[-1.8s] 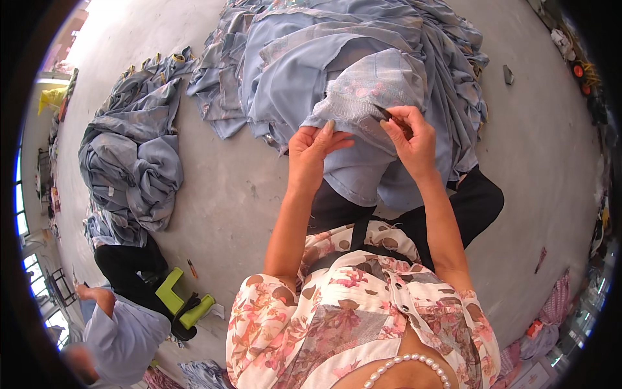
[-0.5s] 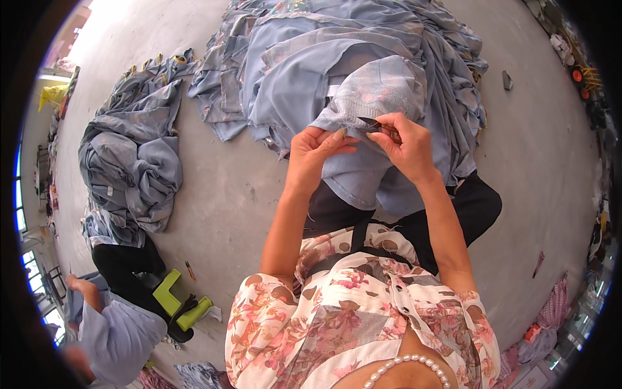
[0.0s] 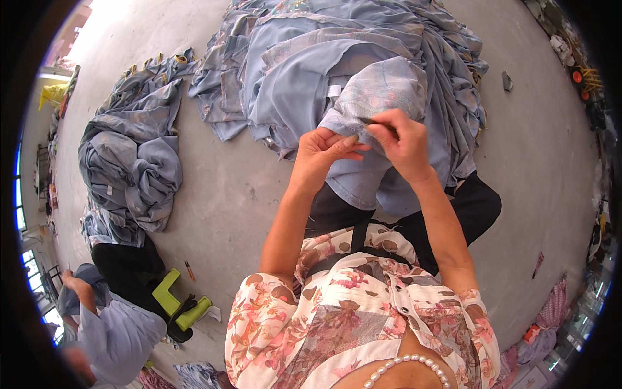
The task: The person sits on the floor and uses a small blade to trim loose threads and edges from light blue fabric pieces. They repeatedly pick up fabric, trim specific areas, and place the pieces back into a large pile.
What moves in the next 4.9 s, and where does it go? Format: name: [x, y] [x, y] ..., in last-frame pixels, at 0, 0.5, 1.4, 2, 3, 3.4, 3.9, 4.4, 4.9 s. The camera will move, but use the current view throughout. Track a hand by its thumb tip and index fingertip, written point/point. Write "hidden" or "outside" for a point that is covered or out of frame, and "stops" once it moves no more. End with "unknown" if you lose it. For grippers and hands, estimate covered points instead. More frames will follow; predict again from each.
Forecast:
small thread snips: [379, 124] [368, 129] [390, 123] [400, 114] [442, 144] [454, 176] [448, 194] hidden hidden
light blue patterned garment: [367, 97] [370, 97] [369, 100] [370, 101] [380, 111] [389, 107] [302, 42] [385, 53] [385, 53]
light blue patterned garment: hidden hidden hidden hidden [426, 176] [426, 176] [426, 176] [413, 145] [433, 136]
left hand: [352, 137]/[357, 132] [361, 145]/[363, 141] [365, 147]/[368, 145] [370, 149]/[371, 148] [373, 190]/[371, 161] [383, 148]/[391, 144] [222, 104]/[224, 105] [251, 155]/[246, 150] [359, 130]/[357, 114]
right hand: [369, 128]/[377, 117] [359, 136]/[374, 126] [379, 128]/[387, 123] [386, 129]/[396, 119] [436, 140]/[425, 141] [450, 170]/[442, 171] [457, 189]/[449, 189] [430, 188]/[435, 185] [416, 169]/[416, 170]

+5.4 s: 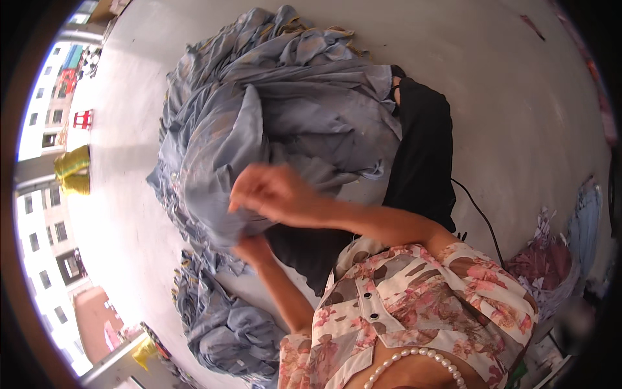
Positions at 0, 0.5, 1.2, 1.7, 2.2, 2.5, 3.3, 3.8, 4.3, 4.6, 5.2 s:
small thread snips: hidden [313, 193] [313, 208] [313, 220] [297, 227] [299, 224] [241, 245] [239, 245] [234, 236] [248, 237] [240, 240]
light blue patterned garment: [228, 170] [252, 198] [264, 202] [251, 220] [255, 206] [256, 202] [221, 230] [221, 229] [224, 225] stops
left hand: [231, 224]/[226, 210] [228, 243]/[229, 233] [262, 245]/[253, 237] [260, 251]/[255, 244] [247, 244]/[260, 237] [257, 229]/[268, 227] [230, 256]/[230, 250] [232, 254]/[234, 250] stops
right hand: [240, 197]/[241, 199] [302, 203]/[299, 191] [363, 241]/[361, 236] [312, 224]/[301, 217] [292, 232]/[285, 228] [297, 228]/[288, 225] [244, 250]/[238, 240] [242, 249]/[237, 242] [233, 246]/[229, 232] [245, 245]/[241, 233] [238, 244]/[238, 236]

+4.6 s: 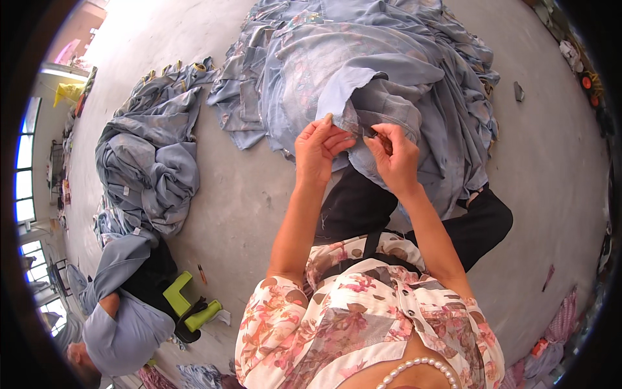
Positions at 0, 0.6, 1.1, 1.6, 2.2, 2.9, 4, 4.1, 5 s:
small thread snips: [379, 138] [373, 131] [427, 131] [416, 197] [410, 174] [402, 188] [390, 173] stops
light blue patterned garment: [374, 102] [374, 104] [356, 117] [370, 129] [368, 122] [371, 123] stops
left hand: [325, 118]/[332, 122] [332, 121]/[337, 125] [230, 96]/[235, 94] [360, 175]/[353, 190] [334, 140]/[339, 135] [342, 149]/[349, 143] [344, 146]/[350, 148] [344, 147]/[350, 149] [349, 151]/[358, 152]
right hand: [367, 137]/[376, 127] [366, 129]/[376, 126] [425, 133]/[426, 127] [413, 188]/[414, 187] [402, 178]/[411, 169] [389, 186]/[397, 180] [381, 176]/[396, 170] stops

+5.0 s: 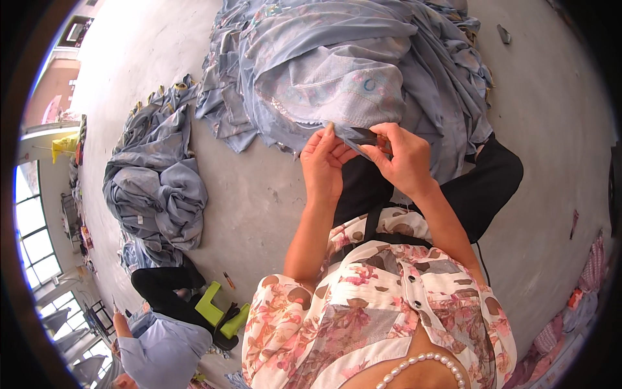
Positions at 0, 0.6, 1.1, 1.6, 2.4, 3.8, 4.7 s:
small thread snips: [371, 138] [416, 108] [432, 145] [395, 129] [370, 134] [385, 105] [379, 99]
light blue patterned garment: [350, 92] [351, 93] [319, 68] [346, 71] [345, 80] [348, 79] [347, 74]
left hand: [327, 130]/[336, 128] [310, 122]/[317, 125] [205, 77]/[212, 70] [298, 80]/[281, 67] [304, 126]/[299, 118] [336, 87]/[342, 91] [337, 86]/[344, 87]
right hand: [363, 145]/[377, 134] [411, 108]/[415, 104] [413, 145]/[421, 133] [386, 126]/[389, 123] [373, 131]/[374, 121] [366, 99]/[373, 105] [376, 101]/[384, 98]

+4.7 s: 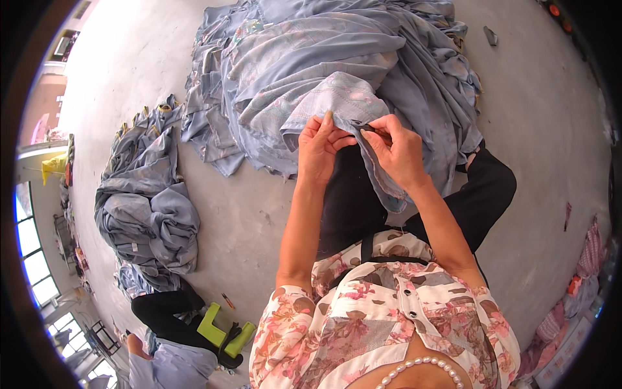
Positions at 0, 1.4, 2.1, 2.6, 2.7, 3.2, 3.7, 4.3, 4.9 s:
small thread snips: [370, 129] [370, 122] [370, 122] [370, 122] [366, 119] [370, 106] [404, 139] [388, 179] [412, 164]
light blue patterned garment: [335, 99] [334, 99] [334, 97] [333, 96] [334, 95] [334, 95] [329, 104] [340, 101] [320, 59]
left hand: [326, 116]/[333, 117] [325, 112]/[331, 120] [330, 110]/[334, 121] [327, 112]/[334, 120] [328, 112]/[337, 119] [330, 110]/[337, 120] [266, 100]/[272, 94] [315, 131]/[298, 123] [249, 121]/[235, 133]
right hand: [367, 132]/[375, 128] [365, 129]/[377, 118] [365, 126]/[375, 118] [364, 128]/[375, 121] [361, 125]/[372, 118] [366, 110]/[371, 109] [394, 142]/[398, 130] [383, 178]/[388, 171] [435, 161]/[436, 167]

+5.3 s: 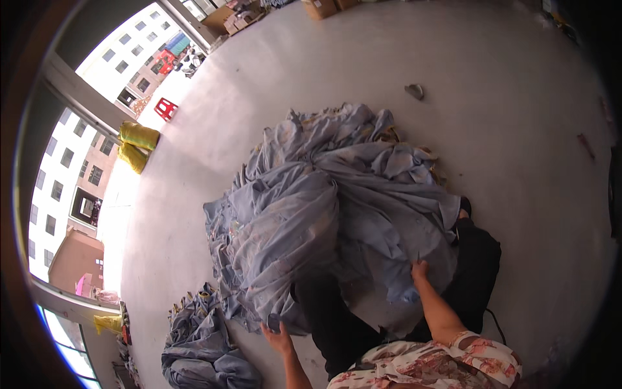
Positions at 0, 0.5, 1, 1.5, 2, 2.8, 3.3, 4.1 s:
small thread snips: [419, 261] [401, 267] [371, 275] [384, 280] [398, 284] [389, 261] [399, 246] [368, 310]
light blue patterned garment: [282, 238] [299, 233] [299, 233] [299, 233] hidden hidden hidden hidden
light blue patterned garment: [389, 253] [383, 251] [375, 253] [361, 275] [318, 276] [313, 314] [318, 306] [313, 301]
left hand: [284, 322]/[268, 323] [381, 313]/[379, 303] [383, 287]/[373, 276] [316, 274]/[330, 262] [221, 288]/[232, 271] [380, 311]/[391, 305] [316, 302]/[322, 292] [300, 304]/[307, 294]
right hand: [413, 260]/[414, 265] [400, 265]/[411, 257] [361, 280]/[364, 281] [404, 280]/[400, 291] [397, 262]/[402, 263] [371, 261]/[385, 260] [379, 256]/[383, 250] [353, 320]/[360, 302]

